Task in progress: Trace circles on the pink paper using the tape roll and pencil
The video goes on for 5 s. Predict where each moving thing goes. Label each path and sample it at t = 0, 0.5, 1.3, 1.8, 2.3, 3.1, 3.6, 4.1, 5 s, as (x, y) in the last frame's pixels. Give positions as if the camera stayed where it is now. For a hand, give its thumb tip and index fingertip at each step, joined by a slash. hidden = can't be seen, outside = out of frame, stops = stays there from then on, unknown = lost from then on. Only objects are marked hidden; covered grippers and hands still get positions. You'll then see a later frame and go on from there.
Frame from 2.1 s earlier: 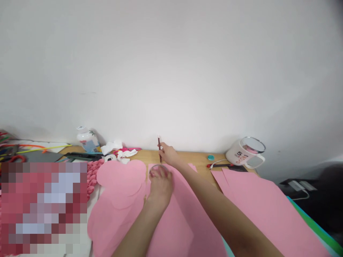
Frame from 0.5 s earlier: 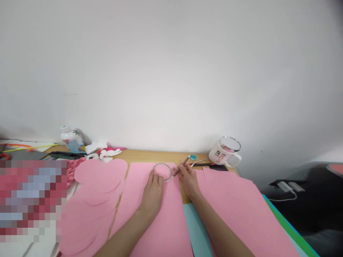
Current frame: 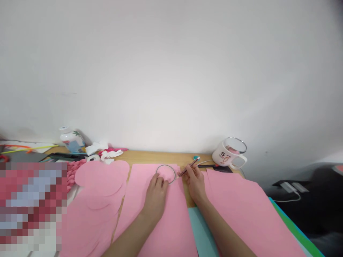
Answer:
dark red pencil: (188, 168) (191, 167) (191, 166) (177, 157) (174, 156) (192, 171) (190, 182) (191, 182) (179, 192)
left hand: (160, 188)/(167, 185) (160, 187)/(168, 185) (165, 192)/(171, 191) (166, 193)/(169, 189) (170, 193)/(168, 188) (165, 193)/(167, 189) (165, 190)/(168, 189) (164, 188)/(167, 190) (164, 183)/(164, 190)
right hand: (187, 165)/(188, 167) (189, 165)/(189, 166) (186, 163)/(189, 166) (174, 156)/(177, 153) (172, 155)/(175, 152) (187, 170)/(191, 170) (183, 181)/(187, 181) (184, 180)/(188, 181) (179, 197)/(170, 190)

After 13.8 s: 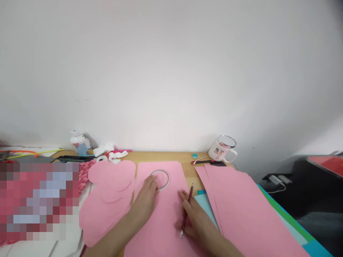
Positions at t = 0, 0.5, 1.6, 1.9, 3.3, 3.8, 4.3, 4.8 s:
thin tape roll: (159, 180) (171, 191) (174, 192) stops
dark red pencil: (187, 210) (199, 181) (190, 172) (188, 172) (189, 170) (197, 178) (204, 189) (203, 218)
left hand: (152, 189)/(157, 193) (164, 207)/(172, 201) (177, 205)/(183, 193) (176, 205)/(182, 194) (174, 201)/(184, 193) (177, 198)/(183, 198) (168, 200)/(182, 198) (168, 200)/(180, 199)
right hand: (182, 222)/(175, 202) (191, 178)/(193, 185) (189, 170)/(188, 171) (188, 171)/(188, 172) (185, 169)/(188, 167) (194, 177)/(197, 177) (197, 186)/(196, 189) (195, 212)/(191, 213)

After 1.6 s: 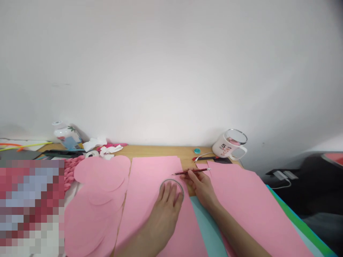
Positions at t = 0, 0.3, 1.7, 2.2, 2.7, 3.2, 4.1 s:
dark red pencil: (191, 172) (189, 173) (190, 169) (199, 180) (207, 193) (204, 230) (189, 245)
left hand: (174, 208)/(181, 194) (173, 208)/(181, 195) (171, 203)/(182, 194) (174, 201)/(181, 201) (164, 204)/(180, 201) (164, 203)/(178, 202) (175, 202)/(179, 201)
right hand: (189, 170)/(188, 171) (188, 172)/(188, 171) (184, 169)/(188, 165) (195, 180)/(198, 178) (198, 191)/(197, 192) (195, 222)/(189, 222) (187, 241)/(177, 239)

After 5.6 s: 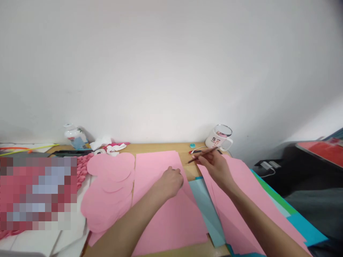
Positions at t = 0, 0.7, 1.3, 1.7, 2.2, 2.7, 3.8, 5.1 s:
thin tape roll: (175, 181) (174, 180) (173, 180) (173, 180) (180, 198) (182, 211) (184, 212) (185, 213)
dark red pencil: (204, 154) (155, 167) (179, 156) (180, 156) (180, 158) (180, 159) (182, 173) (212, 203)
left hand: (173, 185)/(176, 190) (171, 189)/(175, 186) (172, 190)/(177, 186) (169, 196)/(180, 185) (177, 220)/(184, 209) (187, 245)/(190, 231) (187, 231)/(196, 219) (189, 224)/(195, 221)
right hand: (197, 156)/(201, 154) (159, 171)/(150, 169) (176, 157)/(176, 152) (176, 156)/(177, 155) (177, 157)/(178, 155) (177, 157)/(178, 156) (178, 173)/(178, 170) (206, 201)/(209, 201)

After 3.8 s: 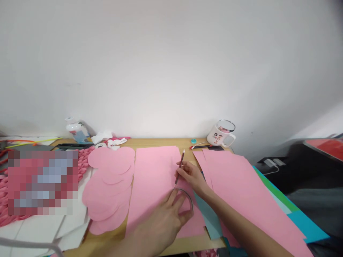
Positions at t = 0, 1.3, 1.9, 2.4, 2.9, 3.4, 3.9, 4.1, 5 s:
dark red pencil: (180, 168) (209, 198) (227, 233) outside outside (230, 225) (155, 182) (153, 187) (185, 163)
left hand: (183, 223)/(193, 212) (185, 217)/(191, 215) (184, 217)/(186, 219) (182, 217)/(187, 217) (181, 219)/(189, 214) (184, 218)/(188, 216) (181, 214)/(187, 215) (179, 216)/(187, 214) (182, 226)/(179, 215)
right hand: (176, 168)/(177, 165) (203, 195)/(207, 196) (214, 225)/(210, 222) (207, 246)/(202, 241) outside/(168, 241) (210, 219)/(209, 214) (155, 193)/(152, 193) (155, 197)/(154, 201) (181, 162)/(181, 166)

